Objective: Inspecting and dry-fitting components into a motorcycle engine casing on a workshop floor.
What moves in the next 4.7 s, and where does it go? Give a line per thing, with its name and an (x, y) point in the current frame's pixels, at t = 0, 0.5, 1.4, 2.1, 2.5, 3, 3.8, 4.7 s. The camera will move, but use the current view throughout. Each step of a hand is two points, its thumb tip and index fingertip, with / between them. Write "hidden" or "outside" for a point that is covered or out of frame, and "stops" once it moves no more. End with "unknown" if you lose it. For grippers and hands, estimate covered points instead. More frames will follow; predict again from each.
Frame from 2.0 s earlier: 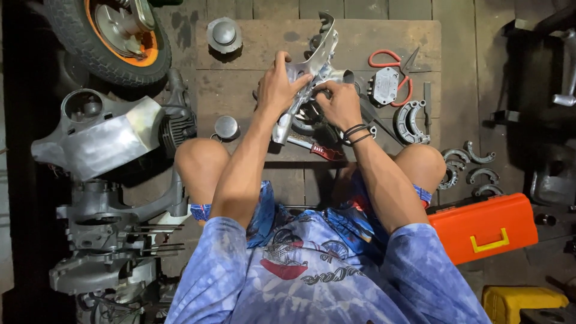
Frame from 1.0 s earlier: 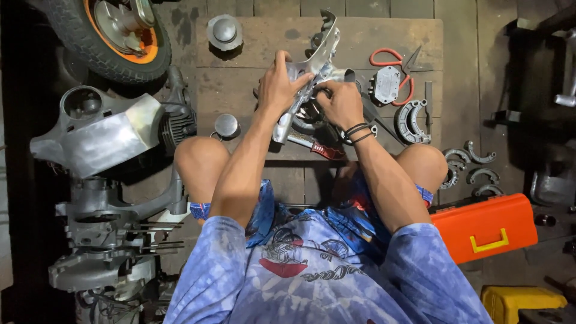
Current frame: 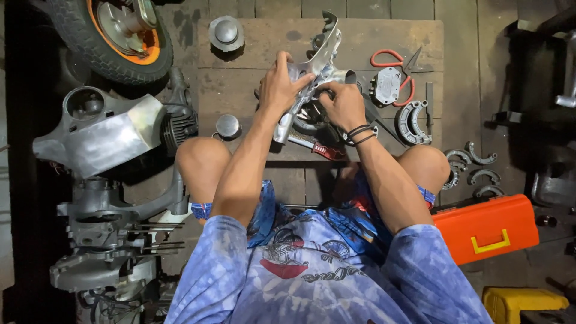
silver metal handlebar housing: (316, 73) (313, 72) (313, 76) (288, 54) (276, 83) (275, 89) (270, 86) (271, 86)
small dark piece of sandpaper: (328, 94) (325, 96) (328, 90) hidden hidden (315, 105) (296, 97) (296, 94)
left hand: (311, 77)/(288, 60) (309, 75)/(285, 58) (313, 114)/(290, 86) (257, 69)/(257, 43) (250, 88)/(254, 71) (260, 97)/(250, 81) (249, 89)/(240, 84) (257, 93)/(244, 86)
right hand: (324, 97)/(323, 89) (321, 100)/(315, 95) (325, 94)/(322, 85) (331, 68)/(326, 56) (312, 105)/(305, 96) (306, 106)/(301, 94) (290, 100)/(285, 93) (290, 99)/(286, 94)

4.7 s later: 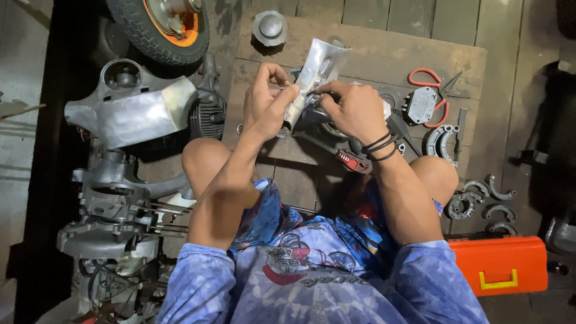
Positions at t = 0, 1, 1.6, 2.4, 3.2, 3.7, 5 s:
silver metal handlebar housing: (311, 85) (314, 86) (314, 87) (314, 87) (313, 93) (303, 91) (302, 95)
small dark piece of sandpaper: (332, 96) (332, 100) (333, 102) (333, 103) (349, 87) (334, 93) (329, 91)
left hand: (297, 89)/(285, 81) (302, 93)/(289, 83) (302, 95)/(289, 84) (303, 94)/(288, 84) (300, 101)/(296, 79) (275, 94)/(281, 75) (273, 98)/(272, 87)
right hand: (326, 100)/(322, 95) (329, 104)/(324, 99) (328, 108)/(323, 101) (327, 108)/(323, 102) (339, 92)/(338, 78) (325, 95)/(319, 86) (324, 96)/(322, 91)

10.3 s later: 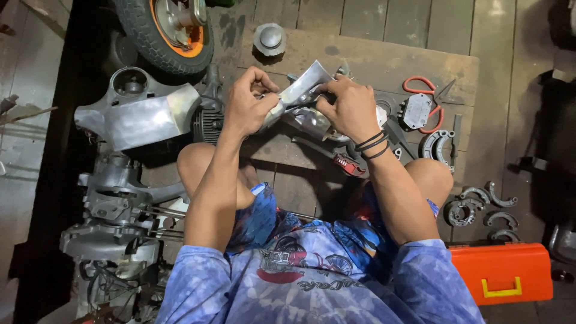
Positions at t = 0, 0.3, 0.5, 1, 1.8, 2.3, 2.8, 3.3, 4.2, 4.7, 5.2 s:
small dark piece of sandpaper: (328, 96) (331, 96) (330, 95) (328, 96) (328, 98) (326, 98) (329, 98) (330, 99) (343, 93) (362, 102) (342, 124)
right hand: (322, 100)/(320, 95) (323, 99)/(320, 92) (322, 99)/(319, 90) (322, 98)/(321, 92) (321, 101)/(319, 93) (321, 99)/(320, 93) (323, 99)/(321, 94) (323, 102)/(320, 95) (335, 95)/(331, 84) (350, 99)/(355, 104) (346, 109)/(340, 118)

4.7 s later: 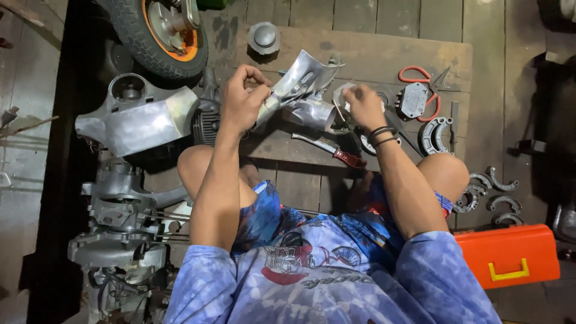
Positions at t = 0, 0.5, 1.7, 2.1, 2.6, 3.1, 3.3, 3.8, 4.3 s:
silver metal handlebar housing: (298, 90) (299, 93) (362, 67) (329, 76) (316, 77) (311, 83) (309, 88) (307, 90) (305, 94)
small dark piece of sandpaper: (356, 94) (337, 117) hidden hidden (376, 100) (367, 107) (363, 110) (361, 116) (360, 125)
left hand: (266, 90)/(264, 81) (268, 93)/(265, 75) (314, 82)/(308, 70) (287, 80)/(317, 102) (308, 99)/(314, 112) (296, 107)/(304, 106) (296, 110)/(303, 106) (291, 120)/(298, 108) (265, 93)/(290, 77)
right hand: (343, 91)/(349, 96) (340, 101)/(335, 111) (402, 101)/(398, 92) (378, 98)/(372, 89) (363, 95)/(361, 82) (355, 102)/(354, 91) (353, 107)/(353, 97) (353, 117)/(352, 105) (350, 122)/(347, 112)

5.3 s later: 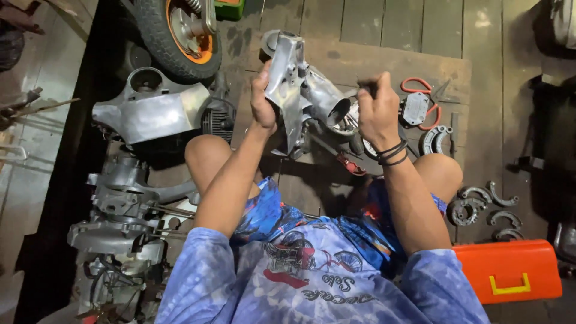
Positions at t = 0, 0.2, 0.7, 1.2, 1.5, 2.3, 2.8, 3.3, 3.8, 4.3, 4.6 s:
silver metal handlebar housing: (297, 92) (293, 89) (295, 78) (295, 78) (295, 77) (304, 81) (298, 80) stops
small dark piece of sandpaper: (368, 87) (340, 88) (334, 88) (333, 95) (333, 94) (330, 95) (335, 97) (327, 111) (319, 111) (316, 105) (320, 105)
left hand: (264, 76)/(283, 57) (256, 67)/(280, 56) (261, 63)/(289, 53) (260, 62)/(291, 55) (259, 62)/(290, 55) (275, 66)/(296, 59) (266, 62)/(291, 53) stops
right hand: (362, 95)/(360, 83) (331, 87)/(337, 66) (322, 85)/(329, 75) (320, 90)/(327, 83) (321, 90)/(326, 82) (316, 92)/(323, 86) (326, 99)/(334, 87) (319, 108)/(327, 103) (311, 103)/(319, 102) (311, 103)/(318, 96) (313, 104)/(323, 97)

